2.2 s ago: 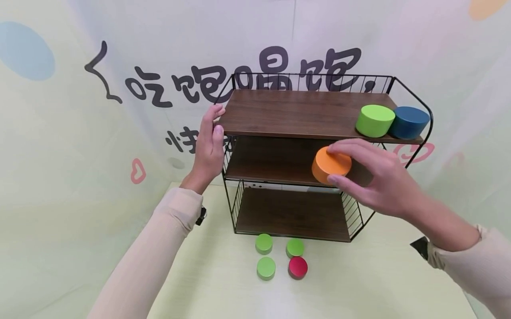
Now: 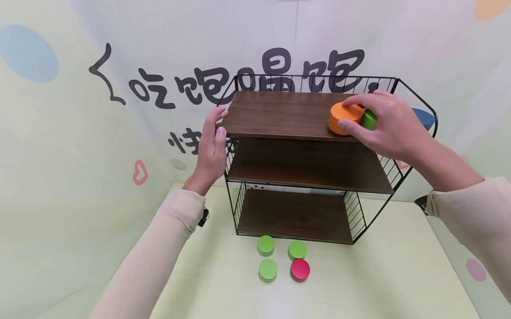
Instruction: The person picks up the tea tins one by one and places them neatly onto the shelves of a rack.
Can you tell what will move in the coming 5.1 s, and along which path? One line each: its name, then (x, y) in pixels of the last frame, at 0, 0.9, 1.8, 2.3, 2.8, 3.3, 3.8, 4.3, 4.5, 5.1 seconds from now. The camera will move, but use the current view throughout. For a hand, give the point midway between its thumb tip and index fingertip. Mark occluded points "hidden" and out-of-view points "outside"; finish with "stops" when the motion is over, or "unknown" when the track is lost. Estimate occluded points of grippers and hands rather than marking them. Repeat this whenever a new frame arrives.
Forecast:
right hand: (335, 117) (335, 116) (316, 174) (303, 205) (299, 226) (296, 242) (290, 254) (286, 263) (285, 265) (286, 274)

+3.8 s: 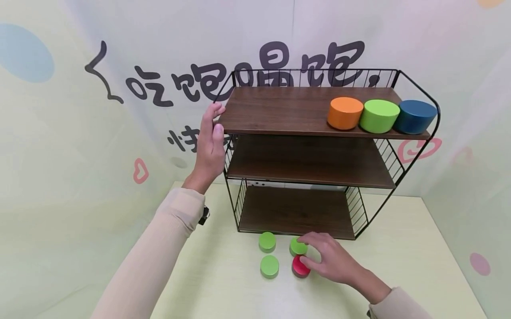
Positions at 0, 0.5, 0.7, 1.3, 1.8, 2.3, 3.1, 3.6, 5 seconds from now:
red tea tin: (301, 266) (301, 266) (301, 266) (301, 268) (301, 267) (301, 267) (300, 271) (303, 270) (309, 242)
right hand: (291, 251) (286, 260) (286, 262) (287, 271) (290, 267) (291, 266) (289, 272) (291, 269) (295, 244)

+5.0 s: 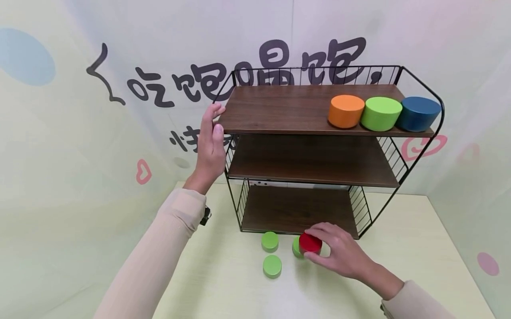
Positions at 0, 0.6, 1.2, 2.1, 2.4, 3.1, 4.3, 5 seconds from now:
red tea tin: (310, 243) (310, 229) (312, 216) (309, 183) (310, 171) (315, 132) (314, 112) (315, 113)
right hand: (297, 244) (298, 231) (299, 218) (296, 187) (294, 172) (300, 134) (299, 109) (301, 108)

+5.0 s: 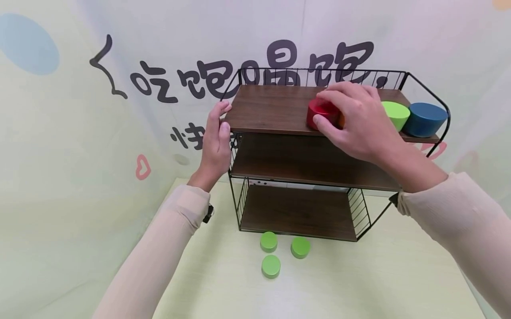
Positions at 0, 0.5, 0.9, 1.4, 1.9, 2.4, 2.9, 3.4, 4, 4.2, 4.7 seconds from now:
right hand: (310, 109) (313, 125) (315, 158) (299, 201) (290, 225) (287, 237) (288, 246) stops

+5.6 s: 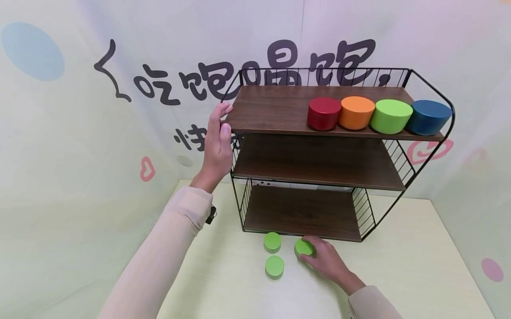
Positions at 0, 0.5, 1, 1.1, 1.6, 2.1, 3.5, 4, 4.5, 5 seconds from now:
green tea tin: (303, 249) (300, 248) (294, 244) (294, 243) (291, 241) (291, 237) (286, 201) (283, 179) (288, 149) (291, 119)
right hand: (293, 247) (290, 246) (284, 243) (283, 242) (280, 241) (279, 238) (274, 200) (272, 182) (276, 150) (280, 121)

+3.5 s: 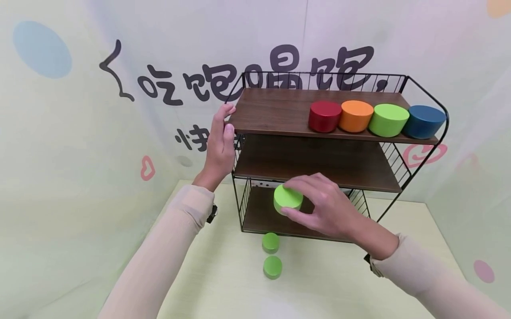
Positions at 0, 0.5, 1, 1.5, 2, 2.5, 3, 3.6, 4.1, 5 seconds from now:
green tea tin: (287, 199) (286, 178) (291, 149) (295, 121) (297, 111) stops
right hand: (275, 199) (274, 181) (279, 150) (283, 122) (286, 109) (281, 111) (284, 109) (296, 126) (287, 180) (271, 228)

